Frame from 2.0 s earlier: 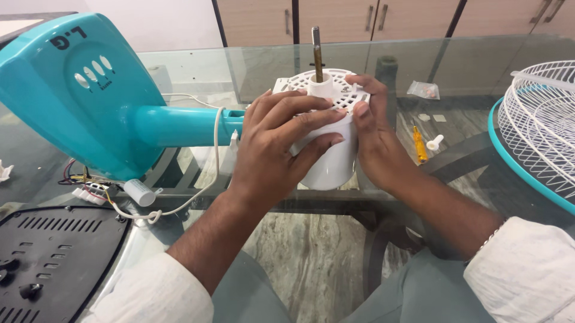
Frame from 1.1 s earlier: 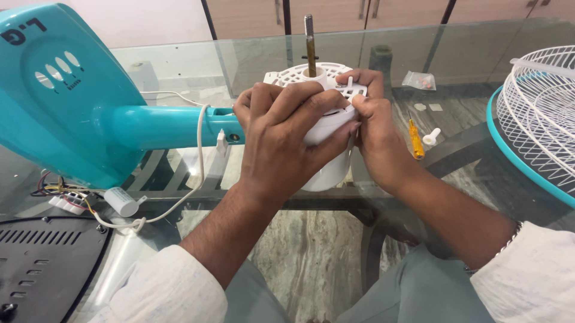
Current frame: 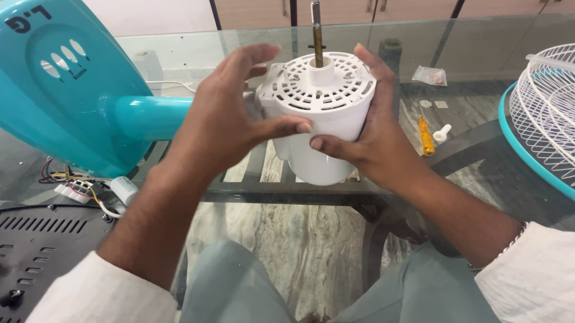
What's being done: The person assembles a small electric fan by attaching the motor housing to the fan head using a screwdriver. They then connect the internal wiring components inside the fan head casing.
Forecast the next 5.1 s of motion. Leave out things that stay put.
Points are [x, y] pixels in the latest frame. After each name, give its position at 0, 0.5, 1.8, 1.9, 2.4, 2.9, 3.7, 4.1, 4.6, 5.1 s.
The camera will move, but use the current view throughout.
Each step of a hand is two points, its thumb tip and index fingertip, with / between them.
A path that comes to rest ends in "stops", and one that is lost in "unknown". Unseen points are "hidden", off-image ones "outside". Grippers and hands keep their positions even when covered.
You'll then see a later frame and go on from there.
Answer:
left hand: [307, 132]/[272, 52] [276, 116]/[269, 44] [280, 123]/[280, 68] [281, 122]/[281, 67] [276, 121]/[284, 65] [276, 123]/[286, 68] [270, 102]/[287, 75] [271, 113]/[283, 94] [270, 113]/[282, 85] [272, 110]/[289, 87]
right hand: [314, 146]/[366, 50] [319, 146]/[369, 49] [318, 132]/[364, 52] [318, 131]/[362, 51] [325, 125]/[361, 45] [327, 117]/[355, 51] [329, 121]/[352, 55] [326, 125]/[349, 56] [327, 122]/[348, 55] [332, 119]/[354, 53]

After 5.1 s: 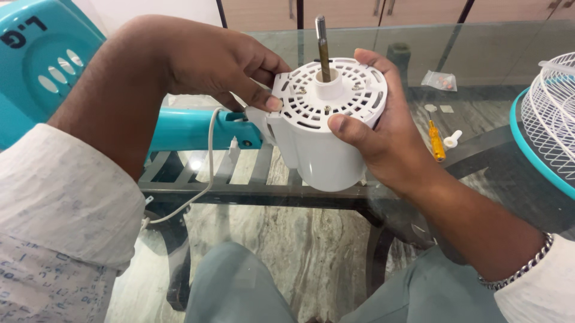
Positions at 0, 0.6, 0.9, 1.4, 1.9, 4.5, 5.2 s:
yellow screwdriver: [436, 140] [436, 140] [436, 140] [451, 82] [253, 39] [259, 32] [252, 76]
left hand: [276, 112]/[293, 89] [285, 100]/[296, 69] [274, 130]/[284, 64] [299, 135]/[290, 64] [302, 137]/[289, 67] stops
right hand: [335, 122]/[358, 56] [383, 82]/[373, 55] [411, 107]/[438, 96] [443, 44]/[430, 57] outside outside outside/[270, 21]

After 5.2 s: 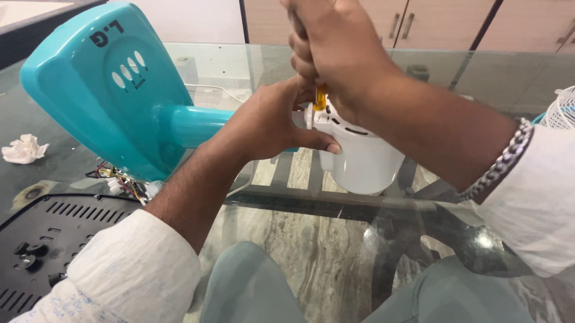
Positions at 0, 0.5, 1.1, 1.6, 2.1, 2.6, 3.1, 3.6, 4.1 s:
white fan motor housing with shaft: [361, 148] [361, 149] [363, 135] [354, 136] stops
yellow screwdriver: [320, 92] [323, 91] [479, 73] [433, 166] [441, 191] [441, 191] hidden hidden hidden
left hand: [338, 152]/[324, 85] [337, 152]/[323, 88] [324, 114]/[325, 85] [311, 115]/[321, 90] [314, 118]/[320, 91] [316, 115]/[329, 98] [320, 147]/[322, 93] [324, 165]/[332, 83] [354, 160]/[355, 72]
right hand: outside/[320, 39] outside/[328, 35] [471, 28]/[457, 28] [415, 174]/[409, 163] [437, 135]/[436, 139] [398, 157]/[415, 85] [347, 178]/[382, 102] stops

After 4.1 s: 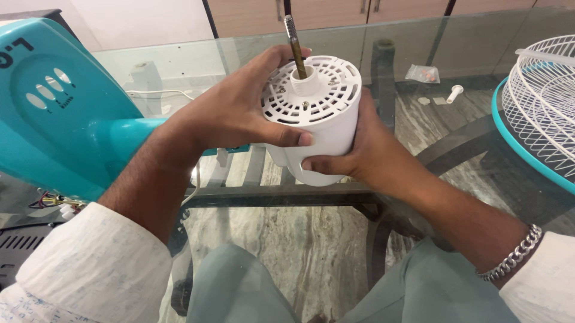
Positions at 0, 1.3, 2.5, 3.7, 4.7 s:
white fan motor housing with shaft: [312, 121] [315, 123] [318, 120] [302, 138] [303, 135]
left hand: [308, 146]/[302, 54] [323, 146]/[302, 56] [251, 117]/[249, 169] [239, 107]/[279, 120] [227, 108]/[272, 119]
right hand: [306, 167]/[333, 86] [314, 173]/[339, 87] [352, 88]/[328, 99] [327, 188]/[317, 119] [321, 200]/[331, 103]

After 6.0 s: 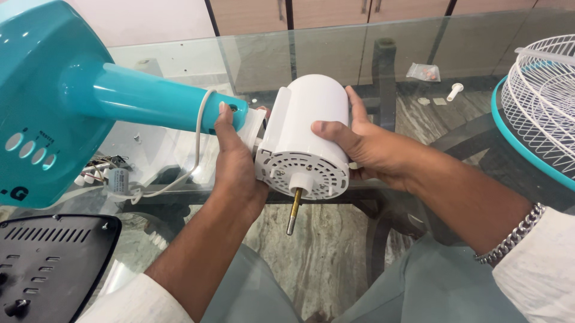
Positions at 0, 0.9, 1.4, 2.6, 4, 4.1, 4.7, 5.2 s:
white fan motor housing with shaft: [306, 138] [295, 132] [293, 133] [297, 146] stops
teal fan base and neck: [63, 97] [58, 124] [54, 126] [65, 112] [63, 119] [63, 117] [61, 116] [53, 110]
left hand: [221, 108]/[270, 111] [207, 111]/[262, 109] [201, 113]/[258, 111] [206, 112]/[262, 117] [209, 117]/[251, 120] [209, 116]/[250, 119] [208, 114]/[242, 117] [205, 118]/[252, 122]
right hand: [316, 122]/[359, 93] [314, 166]/[318, 100] [313, 168]/[313, 111] [309, 132]/[296, 91] [322, 206]/[291, 135] [324, 206]/[294, 134] [325, 202]/[300, 127] [322, 155]/[302, 121]

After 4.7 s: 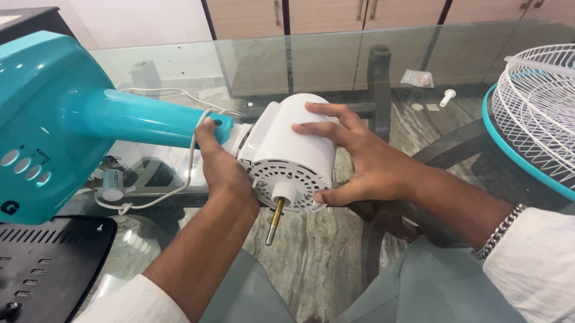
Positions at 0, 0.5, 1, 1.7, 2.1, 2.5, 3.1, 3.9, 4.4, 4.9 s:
white fan motor housing with shaft: [293, 152] [291, 151] [289, 153] [295, 165] [293, 168] [294, 171] [294, 171] [298, 168] [305, 174] [314, 168]
teal fan base and neck: [61, 118] [54, 113] [45, 96] [58, 97] [57, 98] [61, 81] [88, 75] [91, 70] [85, 43] outside
left hand: [206, 119]/[240, 122] [203, 122]/[249, 127] [201, 115]/[252, 124] [208, 117]/[252, 127] [209, 119]/[244, 124] [214, 116]/[246, 123] [219, 110]/[251, 120] [253, 185]/[255, 169] [260, 192]/[262, 169] [265, 167]/[267, 152]
right hand: [321, 206]/[296, 132] [318, 160]/[298, 126] [303, 165]/[288, 126] [284, 147]/[277, 113] [284, 151]/[272, 123] [289, 158]/[276, 122] [292, 191]/[271, 134] [295, 181]/[277, 132] [311, 188]/[290, 133] [327, 173]/[307, 115]

